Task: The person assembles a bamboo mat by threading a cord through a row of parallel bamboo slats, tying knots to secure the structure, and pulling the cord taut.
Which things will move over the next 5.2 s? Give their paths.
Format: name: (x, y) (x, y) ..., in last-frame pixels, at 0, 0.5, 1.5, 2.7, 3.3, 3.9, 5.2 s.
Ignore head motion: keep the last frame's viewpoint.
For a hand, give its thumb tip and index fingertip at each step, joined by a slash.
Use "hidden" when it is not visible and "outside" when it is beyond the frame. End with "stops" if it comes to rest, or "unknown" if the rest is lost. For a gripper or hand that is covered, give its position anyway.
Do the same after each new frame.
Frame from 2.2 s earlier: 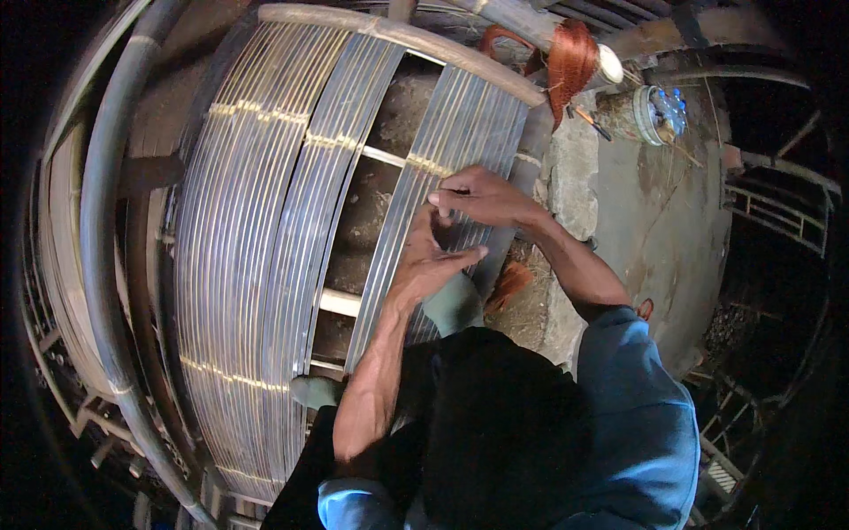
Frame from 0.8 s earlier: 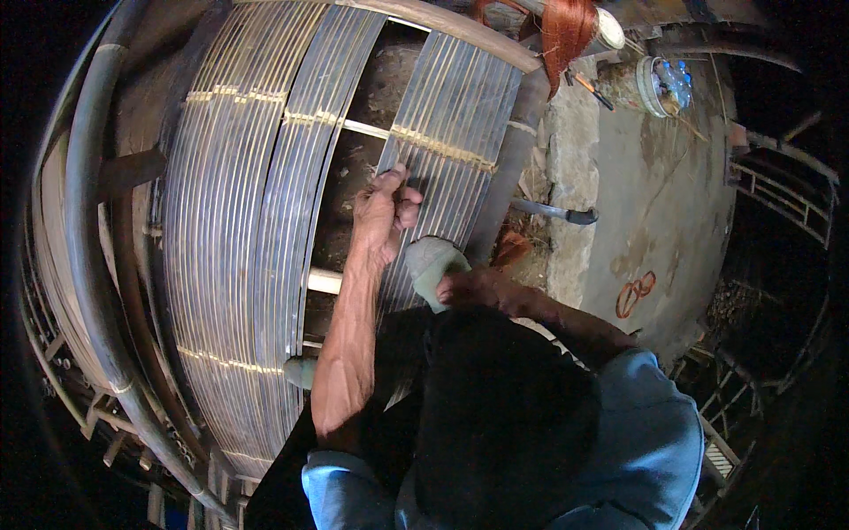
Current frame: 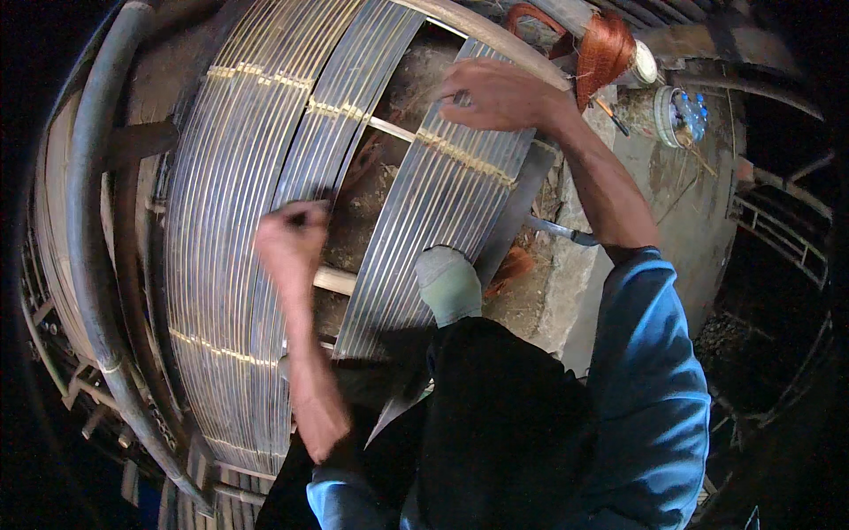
left hand: (315, 212)/(307, 207) (390, 142)/(399, 142) (384, 158)/(386, 150) (385, 133)/(403, 144) (393, 142)/(396, 143) (394, 131)/(388, 108) (548, 326)/(540, 316)
right hand: (448, 113)/(444, 103) (420, 119)/(416, 119) (504, 126)/(510, 107) (751, 117)/(730, 77) (481, 115)/(491, 88) (459, 129)/(471, 125) (427, 177)/(438, 159)

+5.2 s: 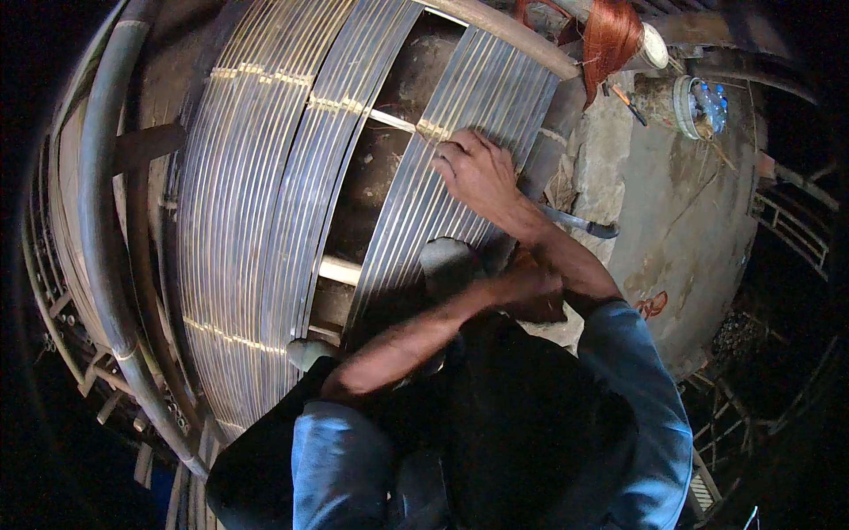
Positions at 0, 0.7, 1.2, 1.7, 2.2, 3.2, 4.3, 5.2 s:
orange cord bundle: (612, 37) (612, 37) (612, 37) (612, 37) (612, 37) (607, 58) (566, 80) (554, 78)
left hand: (556, 323)/(549, 311) (394, 131)/(400, 136) (389, 124)/(413, 129) (409, 137)/(424, 141) (399, 146)/(411, 143) (493, 126)/(474, 105) (524, 125)/(524, 119) (488, 110)/(495, 108)
right hand: (434, 167)/(446, 149) (591, 211)/(587, 201) (432, 149)/(440, 116) (438, 118)/(431, 127) (427, 144)/(420, 167) (572, 116)/(567, 113) (579, 125)/(576, 119) (605, 142)/(597, 138)

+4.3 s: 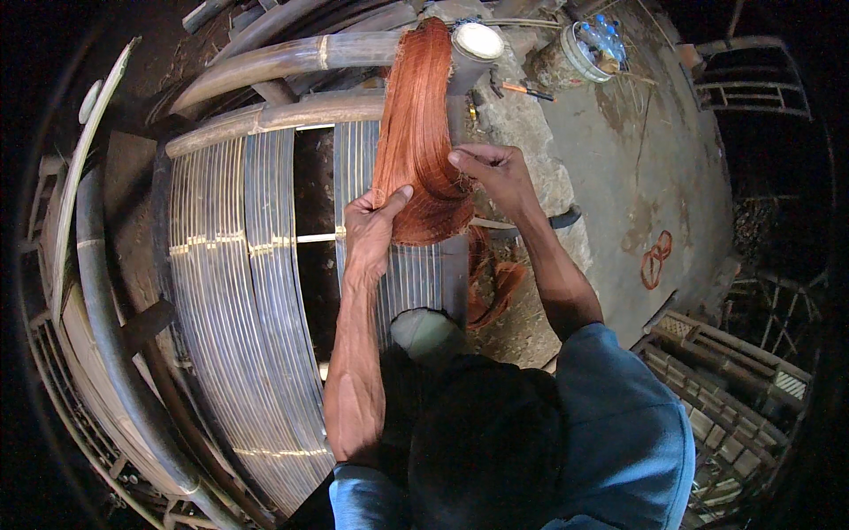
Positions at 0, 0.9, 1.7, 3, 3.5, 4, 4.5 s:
orange cord bundle: (417, 132) (411, 135) (397, 69) (432, 151) (405, 115) stops
thin orange cord strand: hidden hidden hidden (55, 212) (120, 438) (189, 518) hidden
left hand: (408, 191)/(408, 184) (376, 195)/(382, 188) (473, 168)/(491, 87) unknown
right hand: (454, 160)/(455, 153) (489, 156)/(483, 157) (507, 125)/(504, 122) (510, 189)/(537, 181) (473, 122)/(482, 68) (338, 73)/(374, 64) (122, 427)/(114, 404)

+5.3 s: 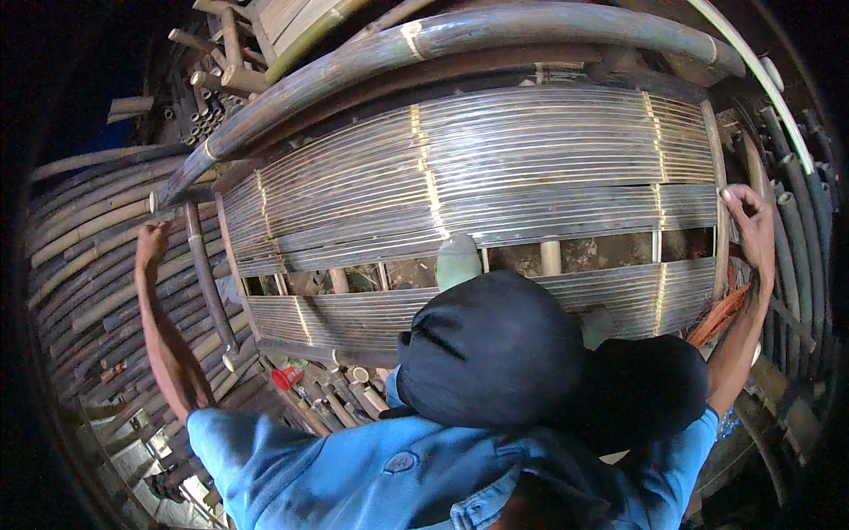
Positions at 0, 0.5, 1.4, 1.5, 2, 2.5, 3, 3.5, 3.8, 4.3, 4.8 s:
orange cord bundle: (719, 315) (719, 315) (738, 313) (737, 311) (739, 325) (750, 332) (750, 332) (750, 332) (750, 332) (726, 291) (756, 301)
left hand: (166, 220)/(166, 231) (331, 153)/(331, 157) (646, 232)/(654, 223) (658, 245)/(660, 235) (701, 314)/(696, 310) (697, 307)/(693, 304) (701, 309)/(696, 314) (743, 308)/(732, 315) (786, 327)/(775, 329) unknown
right hand: (726, 195)/(724, 202) (754, 330)/(752, 331) (704, 316)/(713, 324) (697, 318)/(704, 326) (697, 326)/(697, 329) (696, 328)/(696, 334) (690, 328)/(689, 331) (707, 330)/(719, 331) (714, 304)/(758, 295) (692, 347)/(711, 348) (725, 299)/(754, 283)

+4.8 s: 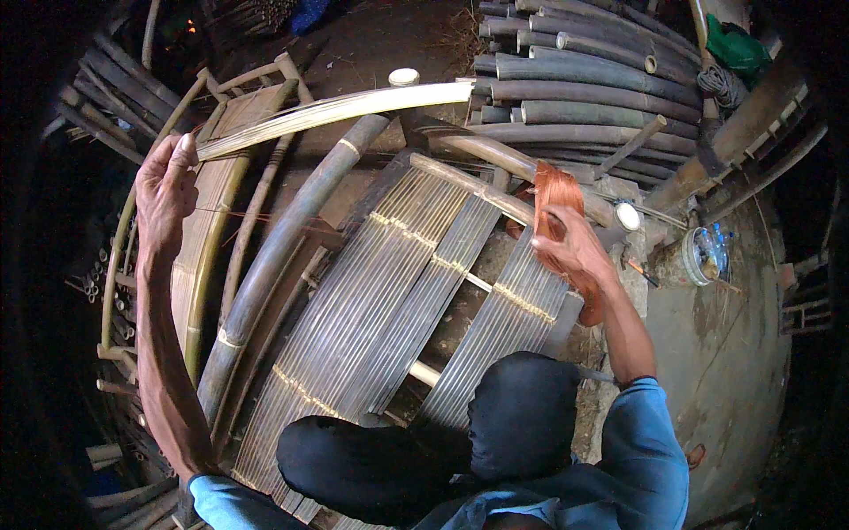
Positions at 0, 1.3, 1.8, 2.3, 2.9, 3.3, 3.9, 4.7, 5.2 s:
orange cord bundle: (558, 212) (571, 200) (568, 234) (559, 255) (551, 269) (549, 286) (574, 232) stops
thin orange cord strand: (259, 219) (530, 230) (254, 222) (269, 249) (292, 286) (292, 284) hidden hidden hidden
left hand: (185, 137)/(191, 161) (516, 227)/(475, 249) (119, 248)/(120, 237) unknown
right hand: (536, 251)/(546, 206) (537, 246)/(538, 240) (574, 263)/(577, 254) (564, 302)/(597, 264) (563, 295)/(576, 291) (631, 285)/(630, 287) (625, 248)/(637, 239) (509, 234)/(511, 228) (585, 264)/(589, 256)

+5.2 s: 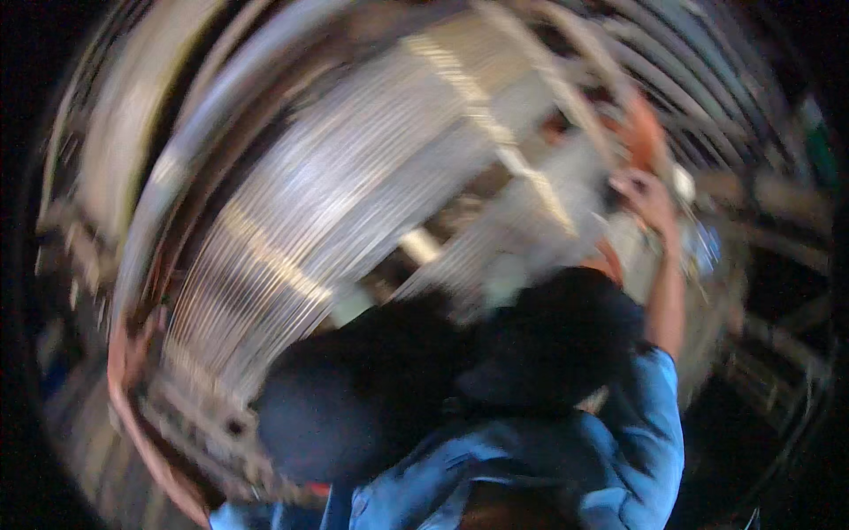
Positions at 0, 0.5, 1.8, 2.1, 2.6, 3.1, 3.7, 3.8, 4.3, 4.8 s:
orange cord bundle: (642, 139) (627, 138) (627, 139) (603, 136) (609, 138) (609, 141) (598, 139) (600, 138) (679, 174) (679, 174)
left hand: (164, 291)/(159, 273) (178, 194)/(188, 192) (553, 140)/(554, 145) (537, 130)/(541, 136) (504, 101)/(511, 107) (494, 89)/(503, 92) (493, 89)/(499, 94) (493, 89)/(500, 93) (627, 146)/(614, 124) outside
right hand: (622, 185)/(624, 178) (620, 187)/(625, 189) (586, 176)/(600, 167) (613, 168)/(621, 168) (627, 156)/(623, 155) (643, 172)/(636, 171) (651, 182)/(643, 181) (657, 185)/(648, 185) (701, 156)/(690, 150) (647, 171)/(627, 170)

